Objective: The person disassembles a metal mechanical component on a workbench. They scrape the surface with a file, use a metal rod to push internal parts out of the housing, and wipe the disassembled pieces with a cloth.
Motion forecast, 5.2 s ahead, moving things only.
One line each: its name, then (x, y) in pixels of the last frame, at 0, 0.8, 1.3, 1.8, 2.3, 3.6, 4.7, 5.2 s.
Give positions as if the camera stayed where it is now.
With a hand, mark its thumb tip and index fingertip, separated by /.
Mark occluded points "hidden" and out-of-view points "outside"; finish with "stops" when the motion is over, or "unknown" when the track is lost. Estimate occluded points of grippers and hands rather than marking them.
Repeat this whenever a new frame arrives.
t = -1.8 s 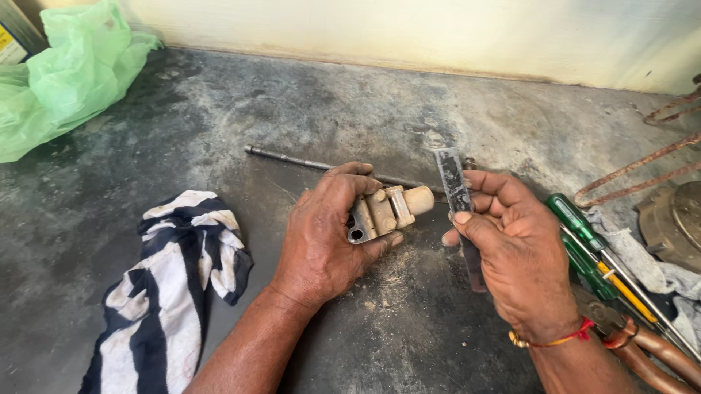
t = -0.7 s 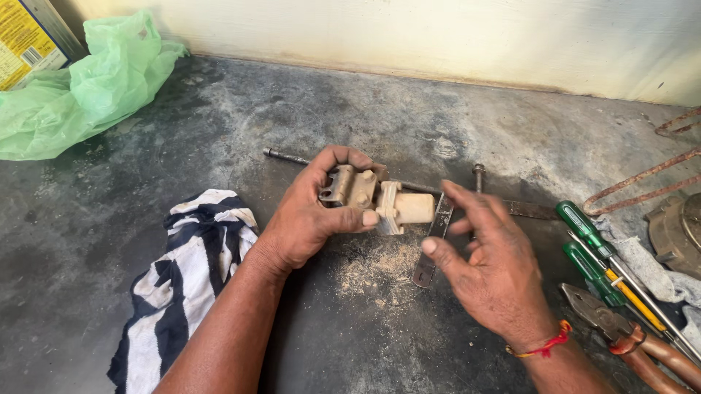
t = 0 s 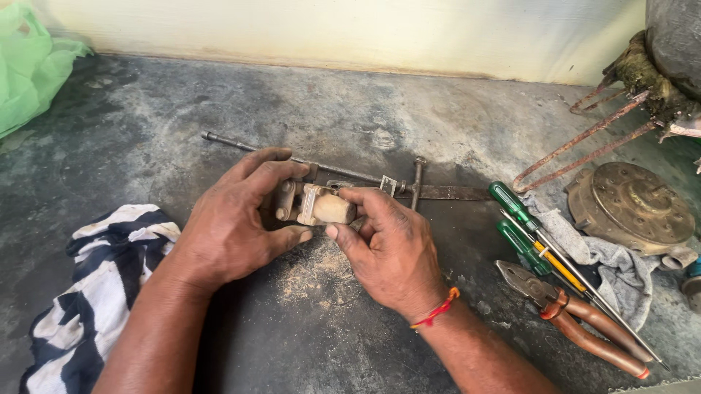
dusty metal housing with cylindrical cap: (312, 204) (291, 187) (282, 187) (285, 189) (284, 192) (276, 177) (265, 174) (261, 172)
long T-handle socket rod: (318, 166) (340, 183) (334, 175) (357, 175) (421, 177) (424, 211) (418, 188) (425, 183)
long rusty flat blade: (438, 192) (388, 219) (360, 235) (409, 234) stops
left hand: (309, 240)/(301, 165) (297, 223)/(293, 162) (281, 218)/(274, 165) (292, 193)/(262, 178) (288, 158)/(260, 164) (263, 148)/(261, 158) (248, 141)/(242, 157) (232, 142)/(237, 160)
right hand: (335, 230)/(346, 196) (403, 229)/(392, 204) (400, 231)/(410, 219) (414, 209)/(415, 192) (506, 213)/(501, 200) (512, 235)/(508, 240) (513, 201)/(507, 209) (521, 202)/(517, 213)

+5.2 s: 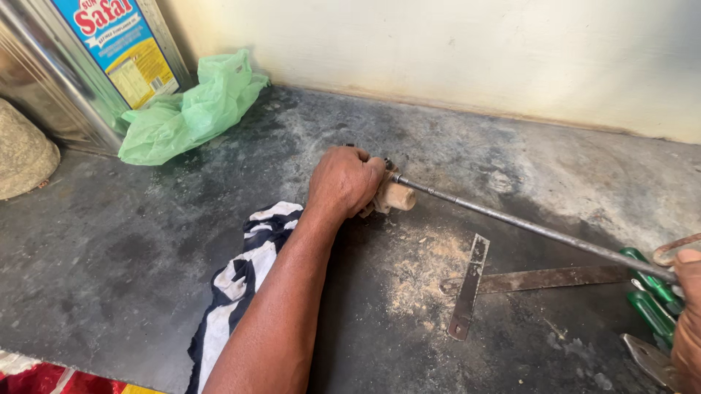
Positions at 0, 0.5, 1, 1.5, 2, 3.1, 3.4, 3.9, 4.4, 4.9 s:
dusty metal housing with cylindrical cap: (391, 194) (396, 204) (395, 198) (405, 201) (391, 208) (389, 201) (388, 197) (389, 202) (392, 201) (403, 195)
long T-handle socket rod: (542, 230) (542, 229) (542, 229) (553, 228) (554, 260) (524, 255) (516, 262) (511, 270) (515, 266) (524, 259)
left hand: (374, 166)/(371, 181) (385, 173)/(375, 187) (378, 171)/(369, 181) (400, 162)/(379, 181) (378, 183)/(369, 187) (379, 172)/(365, 179) (379, 171)/(365, 180) (378, 173)/(364, 178) (375, 173)/(359, 179) (387, 170)/(375, 175)

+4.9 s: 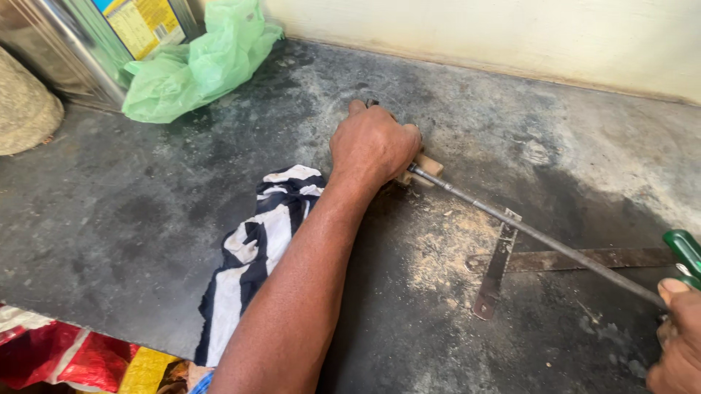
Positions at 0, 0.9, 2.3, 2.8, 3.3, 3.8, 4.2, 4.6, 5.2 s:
dusty metal housing with cylindrical cap: (419, 167) (392, 159) (391, 171) (397, 164) (394, 170) (391, 140) (326, 193) (305, 203) (284, 217)
long T-handle socket rod: (543, 238) (523, 246) (518, 249) (523, 240) (514, 237) (523, 240) (480, 273) (447, 295) (472, 246)
left hand: (403, 139)/(389, 145) (379, 128)/(370, 147) (380, 141)/(367, 153) (378, 130)/(367, 136) (373, 143)/(362, 146) (374, 101)/(362, 105) (307, 153)/(296, 150) (279, 180)/(279, 177) (251, 199)/(255, 194)
right hand: (667, 291)/(664, 299) (648, 292)/(650, 312) (635, 289)/(632, 309) (640, 279)/(642, 297) (638, 275)/(648, 293) (612, 300)/(638, 285) (571, 314)/(582, 290) (540, 363)/(538, 340) (592, 287)/(577, 278)

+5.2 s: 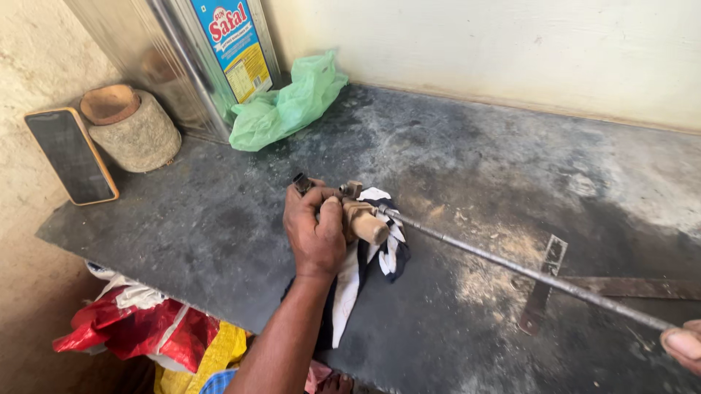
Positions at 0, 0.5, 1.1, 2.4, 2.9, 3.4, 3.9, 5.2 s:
dusty metal housing with cylindrical cap: (357, 217) (357, 214) (359, 211) (368, 212) (373, 210) (385, 222) (367, 207) (376, 211)
left hand: (333, 199)/(335, 196) (332, 199)/(335, 197) (333, 196)/(338, 195) (345, 196)/(345, 192) (350, 199)/(351, 196) (368, 192)/(361, 190) (344, 185)/(345, 186) (354, 191)/(354, 190)
right hand: (671, 330)/(653, 319) (667, 335)/(649, 323) (657, 332)/(641, 320) (677, 329)/(671, 317) (639, 308)/(667, 325) (645, 314)/(668, 344) (657, 334)/(655, 334) (635, 298)/(642, 335)

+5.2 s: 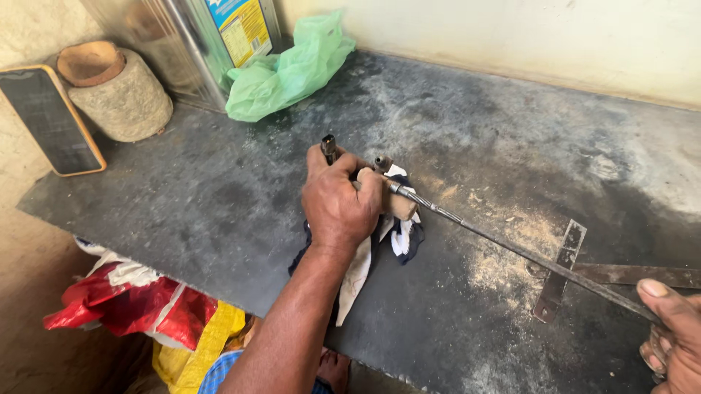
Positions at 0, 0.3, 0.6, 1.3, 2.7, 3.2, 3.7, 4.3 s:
dusty metal housing with cylindrical cap: (390, 197) (393, 200) (394, 197) (408, 182) (528, 209) (542, 245) (540, 245) (518, 221)
long T-handle socket rod: (531, 256) (531, 251) (539, 248) (584, 231) outside outside outside outside
left hand: (367, 174)/(366, 173) (366, 173)/(366, 172) (366, 173)/(368, 172) (387, 148)/(375, 151) (507, 169)/(506, 195) (540, 226)/(502, 201) (502, 252)/(530, 223) (540, 251)/(531, 207)
right hand: (653, 288)/(659, 325) (657, 291)/(661, 309) (670, 295)/(664, 302) outside (674, 19)/(691, 2) outside outside outside

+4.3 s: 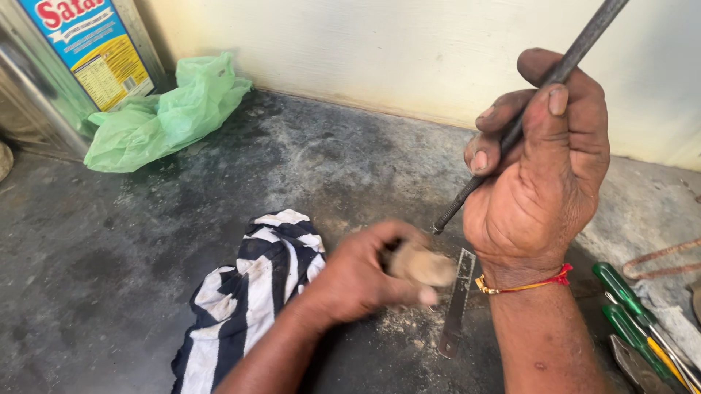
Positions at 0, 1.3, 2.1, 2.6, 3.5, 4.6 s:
dusty metal housing with cylindrical cap: (416, 265) (417, 238) (415, 236) (411, 228) (404, 226) (410, 229)
long T-handle socket rod: (539, 104) (523, 114) (503, 132) (486, 129) (511, 108) (513, 118)
left hand: (437, 295)/(425, 248) (441, 260)/(411, 214) (440, 255)/(408, 211) (434, 244)/(405, 209) (429, 247)/(402, 212) (436, 249)/(405, 209)
right hand: (556, 109)/(531, 99) (522, 115)/(520, 99) (489, 130)/(495, 105) (476, 144)/(478, 107) (471, 142)/(493, 108) (481, 144)/(514, 100)

